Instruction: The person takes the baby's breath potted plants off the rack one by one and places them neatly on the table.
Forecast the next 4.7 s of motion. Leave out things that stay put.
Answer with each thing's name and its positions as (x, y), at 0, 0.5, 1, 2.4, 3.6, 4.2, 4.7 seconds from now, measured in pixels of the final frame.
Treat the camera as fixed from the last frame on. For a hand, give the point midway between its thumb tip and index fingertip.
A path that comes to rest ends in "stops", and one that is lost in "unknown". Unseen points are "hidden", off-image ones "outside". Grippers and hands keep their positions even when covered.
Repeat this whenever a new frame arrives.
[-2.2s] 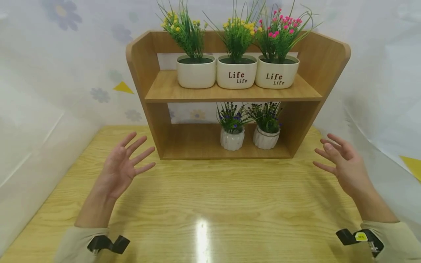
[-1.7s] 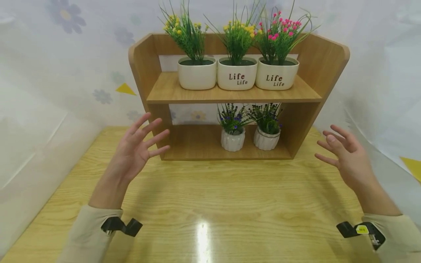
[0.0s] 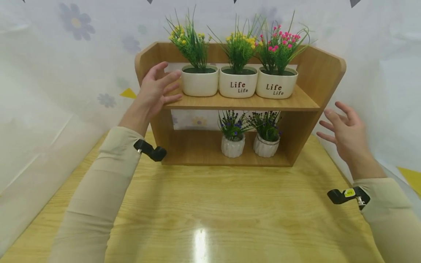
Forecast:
plain white oval pot with yellow flowers: (200, 77) (200, 77) (200, 77) (199, 77) (192, 78) (184, 94) (171, 124)
left hand: (175, 66) (182, 65) (187, 66) (195, 71) (186, 73) (179, 95) (165, 123)
right hand: (334, 106) (326, 99) (319, 100) stops

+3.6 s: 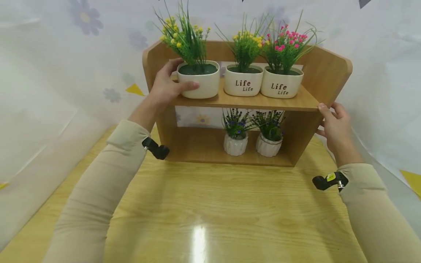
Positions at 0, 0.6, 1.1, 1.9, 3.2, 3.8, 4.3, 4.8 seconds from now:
plain white oval pot with yellow flowers: (198, 75) (190, 92) (177, 120) (145, 151) (114, 163) (110, 165) (109, 167) (107, 167)
left hand: (192, 70) (185, 92) (170, 119) (138, 153) (109, 162) (102, 163) (98, 167) (99, 167)

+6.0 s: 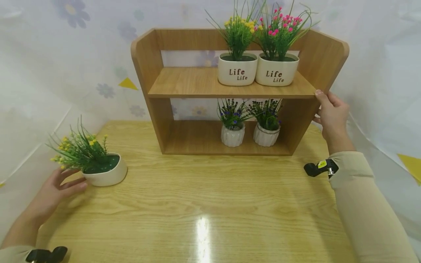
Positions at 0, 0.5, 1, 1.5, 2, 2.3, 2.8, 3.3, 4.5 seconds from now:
left hand: (81, 172) (81, 190) (97, 193) (128, 186) (153, 172) (165, 164) (184, 144) (203, 126) (222, 64)

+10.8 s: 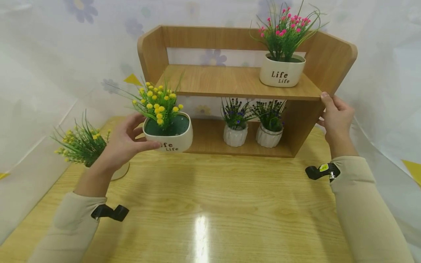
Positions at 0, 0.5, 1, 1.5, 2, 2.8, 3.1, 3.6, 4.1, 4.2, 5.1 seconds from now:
white "Life" pot with yellow flowers: (167, 128) (162, 144) (156, 158) (153, 161) (151, 161) (151, 159) (151, 159) (152, 158) (151, 159) (152, 159) (153, 155)
left hand: (159, 130) (153, 146) (147, 159) (144, 161) (141, 161) (140, 161) (139, 161) (140, 161) (138, 162) (137, 163) (137, 179)

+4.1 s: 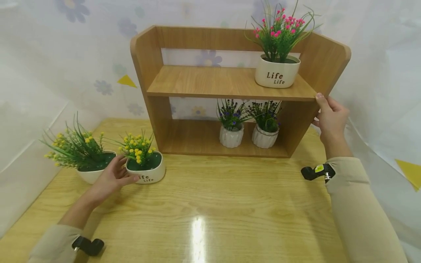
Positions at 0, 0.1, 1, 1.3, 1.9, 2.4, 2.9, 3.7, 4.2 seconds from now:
left hand: (132, 164) (132, 166) (131, 182) (145, 186) (172, 180) (183, 170) (202, 144) (235, 87) (245, 70)

